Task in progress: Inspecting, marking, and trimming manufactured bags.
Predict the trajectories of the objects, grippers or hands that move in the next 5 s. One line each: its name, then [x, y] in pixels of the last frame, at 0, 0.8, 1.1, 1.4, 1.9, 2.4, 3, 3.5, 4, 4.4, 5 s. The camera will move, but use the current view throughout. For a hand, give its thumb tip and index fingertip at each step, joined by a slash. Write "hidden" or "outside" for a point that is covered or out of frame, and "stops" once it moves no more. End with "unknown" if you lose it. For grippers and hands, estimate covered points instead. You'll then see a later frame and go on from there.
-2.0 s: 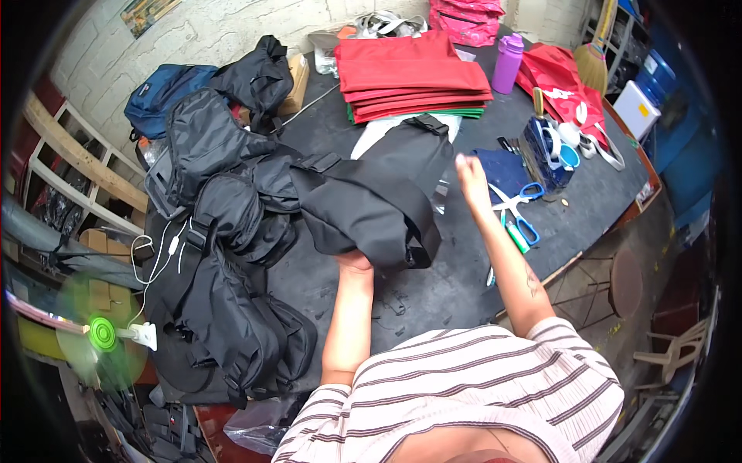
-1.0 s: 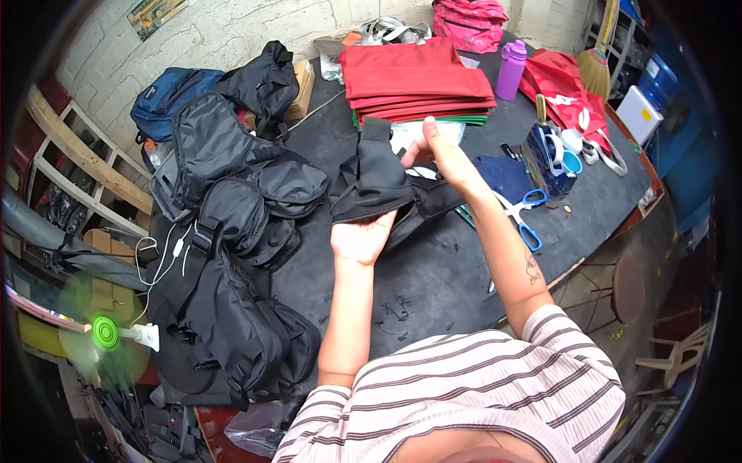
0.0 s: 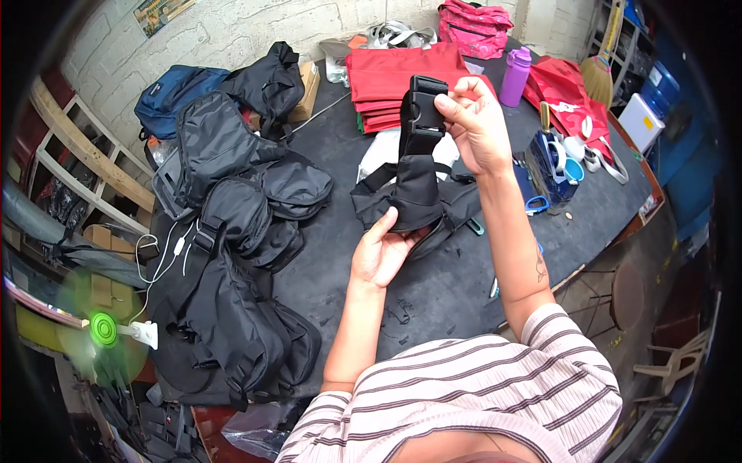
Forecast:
black Yamaha waist bag: [415, 199] [406, 215] [406, 210] [403, 214] [404, 214] [405, 216] [408, 218] [395, 218] [392, 210] [407, 224] [403, 227]
white and teal toothbrush: [494, 286] [494, 286] [494, 286] [494, 286] [504, 241] [488, 229] [396, 239] [363, 240] [344, 245] [358, 257] [348, 265]
left hand: [389, 208]/[408, 197] [354, 178]/[339, 165] [357, 174]/[334, 158] [360, 182]/[336, 163] [366, 185]/[342, 162] [366, 184]/[340, 166] [374, 191]/[380, 181] [354, 202]/[378, 185] [362, 197]/[380, 180] [402, 190]/[409, 187] [394, 190]/[405, 192]
right hand: [442, 102]/[458, 88] [508, 224]/[518, 222] [500, 277]/[512, 276] [501, 272]/[517, 273] [515, 273]/[521, 274] [529, 257]/[531, 255] [426, 245]/[426, 249] [424, 246]/[421, 254] [428, 242]/[426, 257] [433, 258]/[430, 266] [432, 258]/[431, 261]

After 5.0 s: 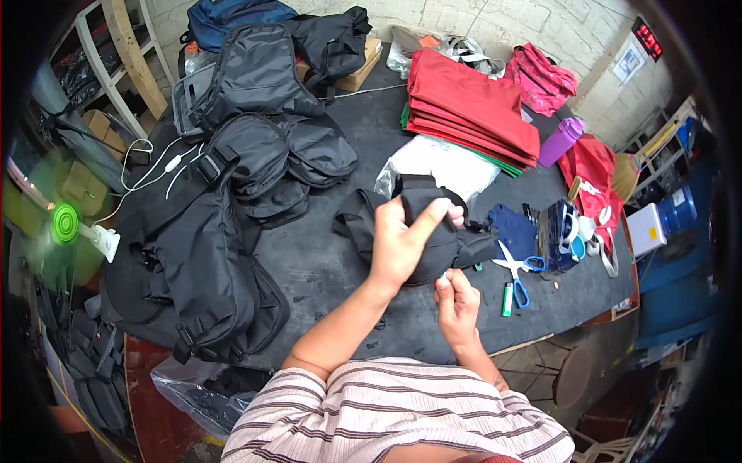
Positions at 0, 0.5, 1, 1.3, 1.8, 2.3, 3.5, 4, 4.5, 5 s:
black Yamaha waist bag: [434, 241] [434, 239] [429, 229] [424, 213] [445, 201] [437, 217] [430, 221] [431, 232] [429, 224] [442, 225]
white and teal toothbrush: [445, 275] [443, 273] [441, 270] [455, 257] [499, 230] [464, 236] [449, 262] [443, 267] [450, 257] [468, 250]
left hand: [442, 201]/[449, 208] [433, 200]/[440, 211] [410, 192]/[426, 190] [437, 163]/[425, 163] [413, 138]/[406, 157] [438, 150]/[445, 154] [425, 164]/[431, 173] [424, 178]/[425, 184] [423, 177]/[428, 188] [434, 153]/[446, 192]
right hand: [439, 278]/[436, 281] [429, 278]/[428, 287] [447, 266]/[439, 283] [466, 270]/[464, 281] [506, 241]/[492, 252] [467, 239]/[459, 252] [447, 267]/[441, 271] [444, 272]/[434, 281] [456, 258]/[446, 273] [471, 257]/[468, 257]

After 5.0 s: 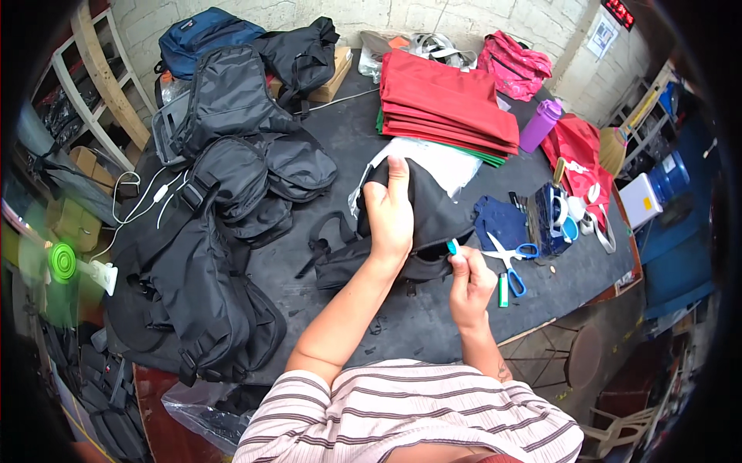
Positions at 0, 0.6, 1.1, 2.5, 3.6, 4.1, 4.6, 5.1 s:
black Yamaha waist bag: [420, 226] [414, 233] [413, 239] [433, 249] [432, 227] [428, 223] [433, 224] [435, 229]
white and teal toothbrush: [452, 247] [441, 263] hidden hidden [462, 254] stops
left hand: [401, 155]/[420, 192] [380, 163]/[422, 190] [398, 179]/[407, 193] [479, 196]/[478, 193] [432, 156]/[461, 167] [428, 171]/[442, 167] [421, 180]/[416, 221] [428, 177]/[449, 183]
right hand: [456, 254]/[453, 254] [441, 265]/[437, 267] [452, 252]/[455, 275] [476, 261]/[469, 278] [462, 254]/[459, 257] [458, 257]/[448, 267] [462, 252]/[458, 267] [469, 260]/[459, 281]

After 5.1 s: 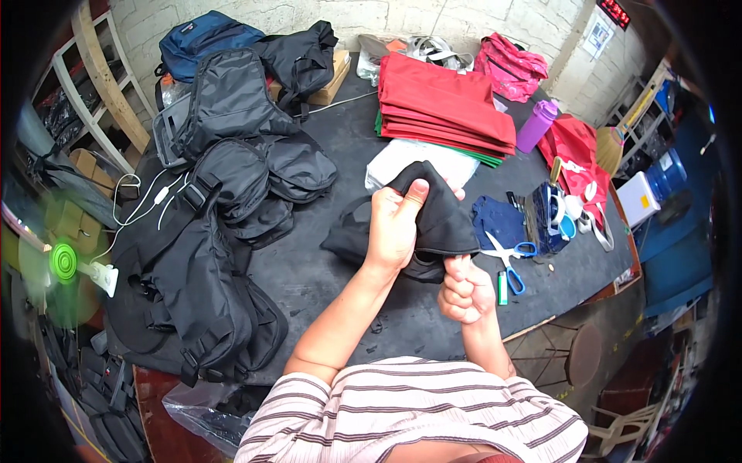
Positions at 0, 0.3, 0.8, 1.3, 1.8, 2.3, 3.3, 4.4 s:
black Yamaha waist bag: [429, 226] [424, 226] [424, 223] [420, 249] [418, 204] [412, 222] [398, 215] [383, 275]
white and teal toothbrush: [454, 246] [454, 246] [456, 246] [492, 242] [511, 240] [515, 248] stops
left hand: [420, 176]/[442, 181] [426, 182]/[442, 194] [431, 179]/[429, 205] [462, 171]/[459, 179] [402, 91]/[444, 116] [304, 162]/[349, 161] [279, 177]/[304, 175] [412, 206]/[398, 180]
right hand: [463, 257]/[454, 277] [460, 252]/[458, 267] [454, 250]/[449, 262] [470, 241]/[463, 263] [516, 256]/[522, 253] [491, 173]/[484, 163] [496, 164]/[511, 164] [418, 219]/[426, 220]

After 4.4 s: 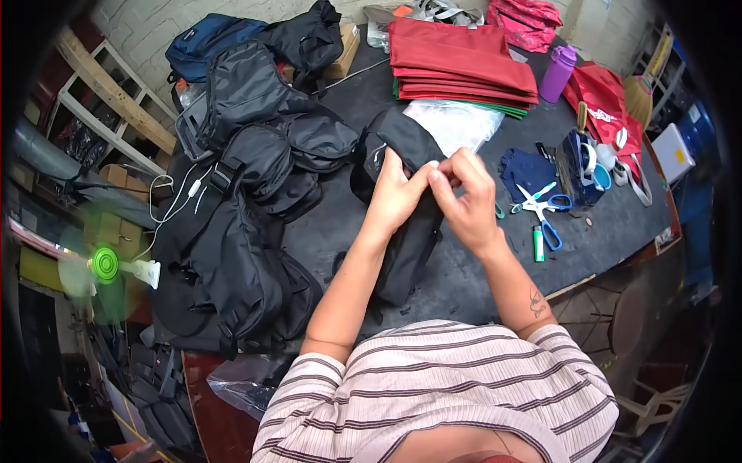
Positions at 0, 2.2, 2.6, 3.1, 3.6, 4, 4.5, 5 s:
black Yamaha waist bag: [408, 231] [421, 239] [402, 209] [393, 191] [427, 206] [419, 213] [427, 202] [421, 210]
left hand: [431, 159]/[415, 135] [351, 165]/[359, 165] [325, 145]/[355, 139] [344, 150]/[361, 140] [330, 150]/[361, 149] [335, 191]/[355, 184] [348, 165]/[362, 154] [387, 158]/[362, 136]
right hand: [438, 171]/[446, 171] [435, 248]/[441, 174] [487, 195]/[485, 161] [452, 187]/[460, 186] [519, 166]/[485, 171] [483, 188]/[486, 189] [489, 147]/[491, 138] [426, 196]/[430, 188]

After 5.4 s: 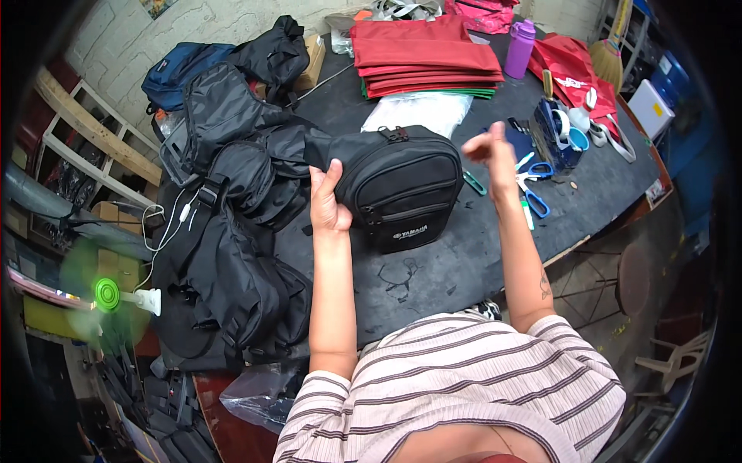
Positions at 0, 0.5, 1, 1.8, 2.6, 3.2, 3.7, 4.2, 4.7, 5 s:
black Yamaha waist bag: [400, 188] [405, 172] [406, 157] [406, 145] [415, 208] [411, 235] [404, 236] [421, 240] [425, 240] [425, 245]
green lighter: [527, 213] [527, 213] [527, 213] [527, 213] [527, 213] [527, 213] [527, 213] [527, 213] [505, 174] [454, 157]
left hand: [341, 160]/[328, 138] [290, 154]/[323, 131] [291, 140]/[312, 114] [313, 105]/[325, 110] [302, 81]/[340, 77] [308, 182]/[310, 185] [277, 209]/[273, 197] [441, 156]/[439, 143] [419, 123]/[423, 133] [413, 121]/[419, 133]
right hand: [496, 129]/[465, 154] [480, 126]/[472, 98] [468, 110]/[480, 92] [475, 84]/[462, 73] [469, 119]/[468, 96] [490, 141]/[493, 131] [482, 151]/[513, 131] [482, 186]/[496, 167] [501, 182]/[500, 176] [438, 154]/[450, 150]

